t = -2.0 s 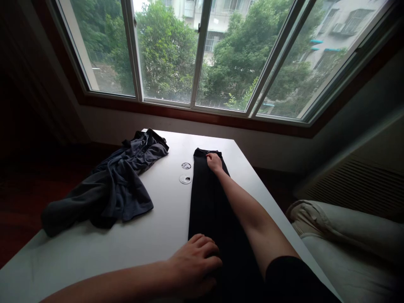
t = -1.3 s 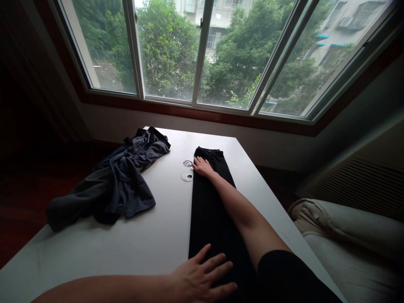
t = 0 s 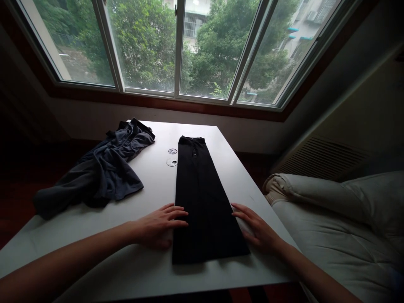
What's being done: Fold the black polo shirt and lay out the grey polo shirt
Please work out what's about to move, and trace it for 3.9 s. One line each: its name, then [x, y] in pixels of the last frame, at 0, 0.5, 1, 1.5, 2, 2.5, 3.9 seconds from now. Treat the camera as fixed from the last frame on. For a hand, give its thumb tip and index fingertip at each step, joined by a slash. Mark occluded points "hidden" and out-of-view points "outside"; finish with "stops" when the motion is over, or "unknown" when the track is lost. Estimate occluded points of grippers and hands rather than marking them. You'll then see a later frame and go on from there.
left hand: [169, 243]/[189, 227] [181, 252]/[195, 241] [198, 263]/[203, 255] [211, 254]/[214, 250] [203, 261]/[202, 255] [204, 254]/[200, 255] [197, 252]/[212, 241]
right hand: [240, 230]/[229, 216] [236, 231]/[223, 225] [224, 257]/[221, 246] [228, 249]/[226, 255] [220, 218]/[221, 223] [195, 162]/[197, 166] [213, 175]/[210, 175]

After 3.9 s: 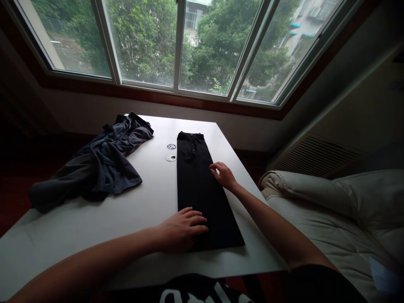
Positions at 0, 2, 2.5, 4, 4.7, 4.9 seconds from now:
black polo shirt: [199, 181] [203, 215] [190, 193] [189, 179] [189, 175] [190, 176]
left hand: [196, 243]/[211, 233] [183, 174]/[189, 176] [173, 162]/[172, 156] [181, 168]/[181, 159] [170, 191]/[174, 187] [167, 195]/[172, 191]
right hand: [212, 170]/[210, 169] [237, 189]/[226, 182] [205, 161]/[205, 162] [191, 163]/[193, 156] [210, 185]/[207, 184] [214, 199]/[209, 193]

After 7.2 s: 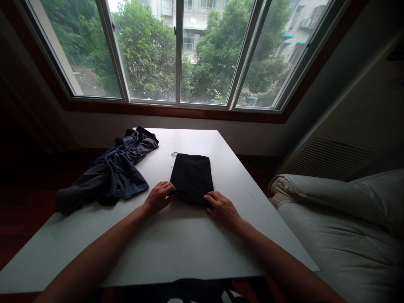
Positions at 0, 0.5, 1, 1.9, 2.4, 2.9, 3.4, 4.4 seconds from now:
black polo shirt: [192, 178] [192, 175] [191, 176] [190, 175] [191, 174] [202, 184] [220, 128] [221, 151]
left hand: [175, 195]/[175, 194] [175, 192]/[175, 191] [176, 193]/[174, 192] [170, 199]/[181, 194] [174, 191]/[177, 190] [179, 146]/[176, 147] [215, 101]/[212, 103] [198, 170]/[201, 170]
right hand: [210, 207]/[203, 199] [211, 200]/[204, 197] [208, 203]/[203, 195] [212, 202]/[201, 194] [214, 198]/[207, 195] [242, 154]/[238, 156] [243, 105]/[244, 107] [211, 163]/[215, 158]

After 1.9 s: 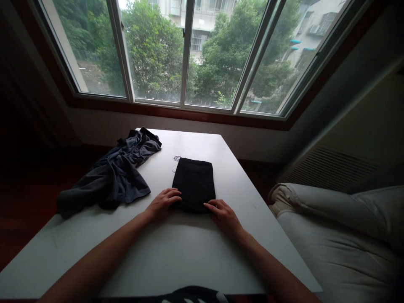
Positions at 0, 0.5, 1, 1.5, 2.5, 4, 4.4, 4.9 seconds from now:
black polo shirt: [194, 184] [195, 185] [213, 207] [227, 138] [225, 158] stops
grey polo shirt: [128, 168] [128, 168] [128, 168] [128, 168] [128, 168] [140, 164] [175, 205] [175, 204]
left hand: [172, 206]/[182, 202] [176, 199]/[180, 199] [187, 161]/[183, 160] [223, 110]/[219, 111] [201, 177]/[203, 177] [161, 167]/[163, 164] [202, 203]/[209, 194] [163, 176]/[162, 170]
right hand: [214, 213]/[203, 204] [217, 209]/[210, 206] [253, 174]/[246, 172] [252, 117]/[252, 118] [213, 170]/[218, 164] [215, 166]/[219, 162] [216, 165]/[219, 161] [204, 167]/[204, 168]

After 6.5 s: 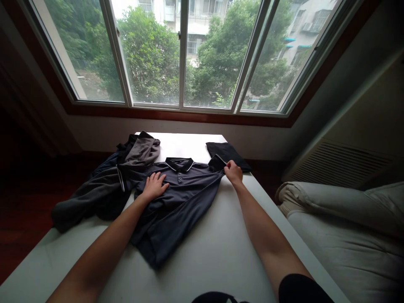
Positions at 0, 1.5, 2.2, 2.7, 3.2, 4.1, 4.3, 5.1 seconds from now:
grey polo shirt: [170, 205] [173, 193] [174, 200] [179, 204] [185, 225] [184, 216] [183, 217] [184, 209]
left hand: [168, 184]/[165, 175] [163, 200]/[167, 200] [135, 230]/[140, 232] [146, 239]/[147, 240] outside/[140, 296] [144, 173]/[144, 174] [144, 175]/[141, 174] [163, 167]/[162, 167]
right hand: [227, 168]/[226, 168] [183, 195]/[180, 194] [205, 230]/[203, 225] [226, 245]/[226, 246] [250, 253]/[260, 260] [222, 171]/[226, 165] [226, 165]/[228, 161] [206, 164]/[209, 160]

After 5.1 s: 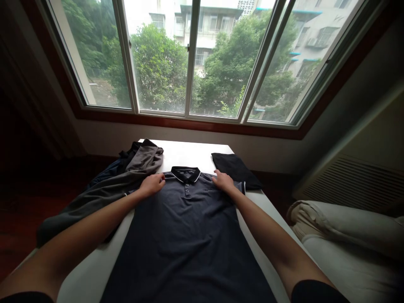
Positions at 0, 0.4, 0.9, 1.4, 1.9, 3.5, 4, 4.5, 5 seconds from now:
grey polo shirt: [186, 231] [184, 230] [184, 226] [183, 228] [181, 220] [186, 230] [185, 232] [185, 230] [187, 229]
left hand: [165, 181]/[164, 180] [177, 182]/[172, 175] [176, 178]/[172, 173] [175, 183]/[172, 174] [176, 172]/[170, 166] outside outside outside [226, 287]/[235, 273]
right hand: [212, 179]/[215, 174] [211, 173]/[212, 172] [204, 174]/[206, 170] [196, 179]/[199, 173] [185, 175]/[188, 169] [228, 171]/[229, 169] [216, 166]/[216, 165] [203, 177]/[204, 173] [202, 181]/[206, 174]

